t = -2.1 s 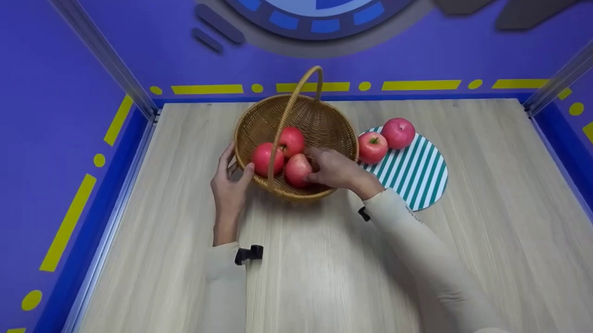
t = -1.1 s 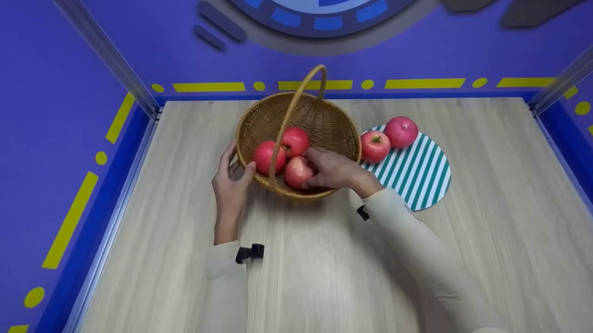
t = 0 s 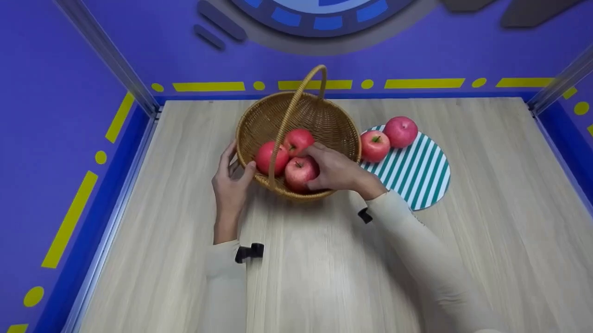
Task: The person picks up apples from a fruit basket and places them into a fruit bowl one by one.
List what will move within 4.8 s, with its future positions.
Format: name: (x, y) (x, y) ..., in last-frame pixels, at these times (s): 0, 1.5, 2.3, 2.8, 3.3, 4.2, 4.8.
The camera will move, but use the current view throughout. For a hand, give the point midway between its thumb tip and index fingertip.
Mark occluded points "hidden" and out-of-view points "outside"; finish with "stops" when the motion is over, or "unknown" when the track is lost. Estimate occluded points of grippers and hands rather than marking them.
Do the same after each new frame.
red apple: (301, 174) (327, 141) (352, 136) (376, 130) (398, 127) (429, 130) (420, 148)
right hand: (304, 173) (333, 147) (358, 141) (381, 134) (403, 131) (432, 134) (424, 150)

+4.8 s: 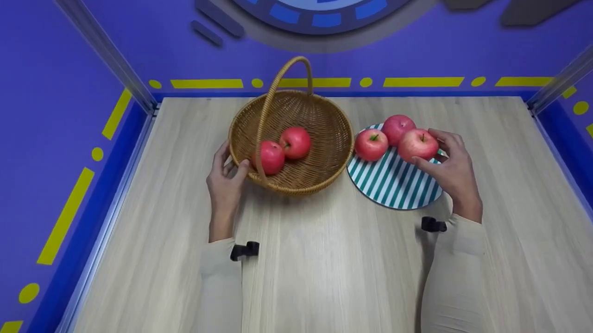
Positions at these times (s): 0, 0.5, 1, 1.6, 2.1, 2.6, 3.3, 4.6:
red apple: (418, 147) (412, 153) (407, 158) (405, 158) stops
right hand: (422, 148) (416, 155) (412, 159) (411, 159) (410, 160) (409, 159) (410, 157) (409, 147)

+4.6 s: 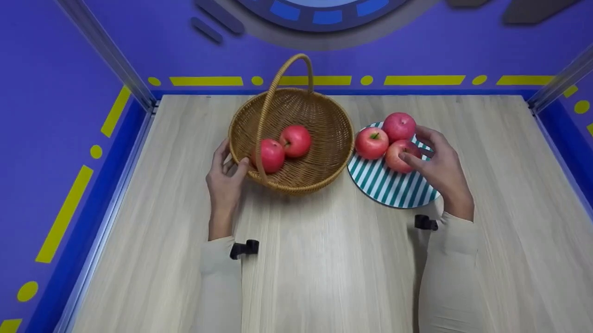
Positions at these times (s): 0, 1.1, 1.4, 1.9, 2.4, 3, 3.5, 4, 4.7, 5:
right hand: (410, 146) (381, 149) (375, 151) (357, 152) (336, 150) (314, 146) (303, 147) (302, 149) (303, 154) (303, 154)

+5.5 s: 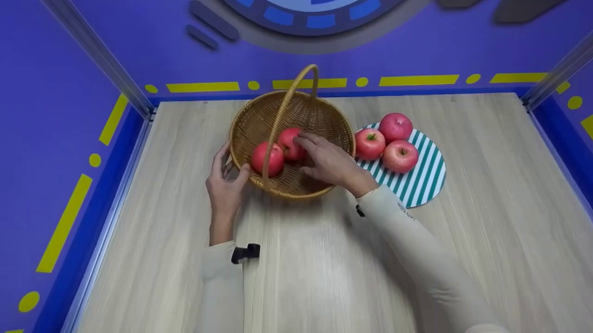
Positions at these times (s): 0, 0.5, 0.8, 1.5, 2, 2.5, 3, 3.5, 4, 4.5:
red apple: (293, 144) (294, 145) (296, 149) (297, 155) (300, 159) (298, 158) (295, 146) (298, 141) (310, 140) (323, 139)
right hand: (301, 158) (299, 158) (300, 159) (299, 158) (303, 163) (302, 162) (302, 152) (302, 146) (316, 145) (330, 144)

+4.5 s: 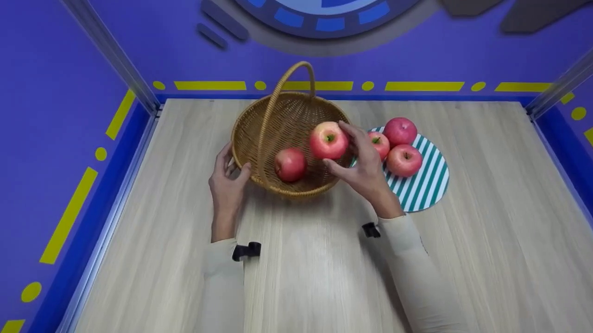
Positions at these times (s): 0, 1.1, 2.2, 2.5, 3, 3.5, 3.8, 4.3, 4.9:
red apple: (329, 141) (361, 135) (422, 126) (437, 128) (446, 135) (446, 143) (445, 148) (440, 153) (438, 155)
right hand: (336, 146) (366, 141) (428, 132) (443, 134) (454, 139) (453, 146) (454, 149) (449, 154) (445, 156)

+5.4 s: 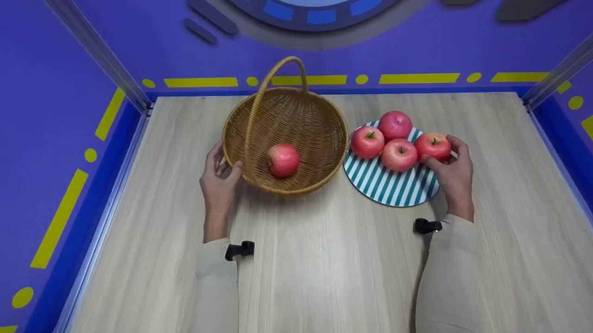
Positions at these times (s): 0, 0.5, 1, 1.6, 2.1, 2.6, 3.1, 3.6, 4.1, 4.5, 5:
right hand: (440, 149) (439, 150) (439, 151) (440, 151) (446, 149) (447, 140) (431, 134) (412, 134) (403, 134) (371, 131) (337, 133)

